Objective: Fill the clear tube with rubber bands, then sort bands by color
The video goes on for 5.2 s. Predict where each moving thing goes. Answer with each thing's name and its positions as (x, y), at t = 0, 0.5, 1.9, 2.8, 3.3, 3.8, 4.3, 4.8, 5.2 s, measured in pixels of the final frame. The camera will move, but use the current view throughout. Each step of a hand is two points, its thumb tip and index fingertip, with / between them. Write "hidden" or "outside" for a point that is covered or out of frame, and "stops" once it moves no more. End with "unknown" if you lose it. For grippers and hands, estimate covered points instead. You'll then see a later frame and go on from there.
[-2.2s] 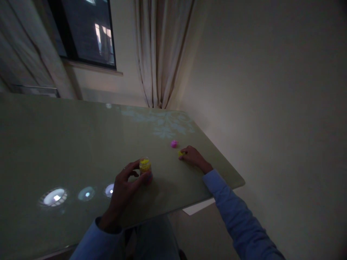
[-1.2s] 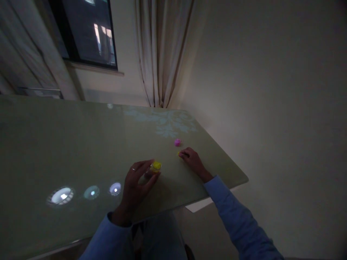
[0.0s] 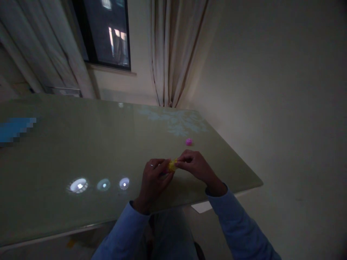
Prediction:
clear tube of colored rubber bands: (169, 168) (169, 170) (179, 168) (201, 182) (192, 172) (183, 164) (146, 159) (145, 166) (146, 166)
single yellow rubber band: hidden hidden (198, 155) (198, 155) (199, 157) (175, 146) (138, 154) hidden hidden
left hand: (171, 170)/(170, 160) (174, 172)/(174, 163) (165, 160)/(168, 157) (195, 156)/(199, 152) (197, 156)/(197, 158) (176, 144)/(174, 147) (129, 153)/(134, 153) (135, 156)/(140, 160) (136, 154)/(140, 158)
right hand: (175, 163)/(176, 164) (175, 164)/(177, 158) (178, 176)/(176, 165) (205, 191)/(197, 181) unknown

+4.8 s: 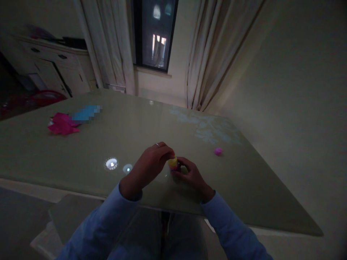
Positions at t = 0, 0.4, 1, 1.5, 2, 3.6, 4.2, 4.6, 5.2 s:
clear tube of colored rubber bands: (173, 165) (175, 165) (183, 163) (183, 166) (181, 166) (181, 165) stops
pink tube cap: (218, 152) (218, 152) (218, 152) (218, 152) (218, 152) (216, 153) (195, 156) (189, 157) (189, 159)
left hand: (169, 153)/(173, 158) (170, 152)/(173, 156) (185, 155)/(183, 162) (185, 168)/(187, 167) (185, 172)/(188, 154) (190, 167)/(188, 156) stops
right hand: (173, 173)/(173, 159) (174, 175)/(174, 161) (178, 172)/(178, 161) (179, 177)/(177, 163) (180, 177)/(178, 163) (215, 151)/(213, 151) (196, 161)/(194, 150) (191, 163)/(187, 154) (197, 155)/(189, 149)

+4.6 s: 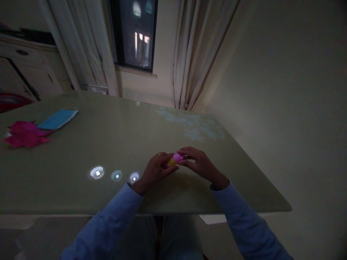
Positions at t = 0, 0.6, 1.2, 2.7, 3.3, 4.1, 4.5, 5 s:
clear tube of colored rubber bands: (170, 163) (171, 163) (171, 166) (169, 165) (169, 162) (211, 158) (222, 159) (222, 160)
pink tube cap: (177, 157) (178, 159) (178, 163) (177, 162) (176, 157) (217, 152) (228, 152) (229, 153)
left hand: (178, 168)/(176, 156) (177, 168)/(176, 156) (177, 169)/(177, 159) (175, 169)/(170, 161) (176, 165)/(169, 159) (172, 162)/(172, 161) (170, 166)/(171, 166) (168, 165)/(170, 165)
right hand: (179, 163)/(176, 154) (185, 155)/(177, 149) (175, 155)/(181, 167) (176, 166)/(173, 160) (180, 159)/(174, 164) (209, 164)/(210, 157) (220, 162)/(220, 157) (220, 167)/(223, 158)

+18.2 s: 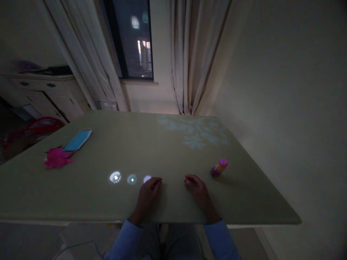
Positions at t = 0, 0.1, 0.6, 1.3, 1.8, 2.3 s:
clear tube of colored rubber bands: (218, 169) (218, 169) (218, 169) (214, 169) (165, 173) (145, 170)
pink tube cap: (223, 163) (223, 163) (223, 163) (221, 162) (168, 161) (148, 161)
left hand: (160, 182)/(162, 180) (159, 182)/(161, 181) (156, 178)/(157, 176) (155, 177)/(156, 176) (161, 186)/(157, 172) (144, 181)/(140, 174)
right hand: (187, 180)/(185, 177) (185, 182)/(183, 179) (199, 182)/(195, 179) (210, 165)/(216, 159) (165, 165)/(165, 159) (142, 159)/(145, 158)

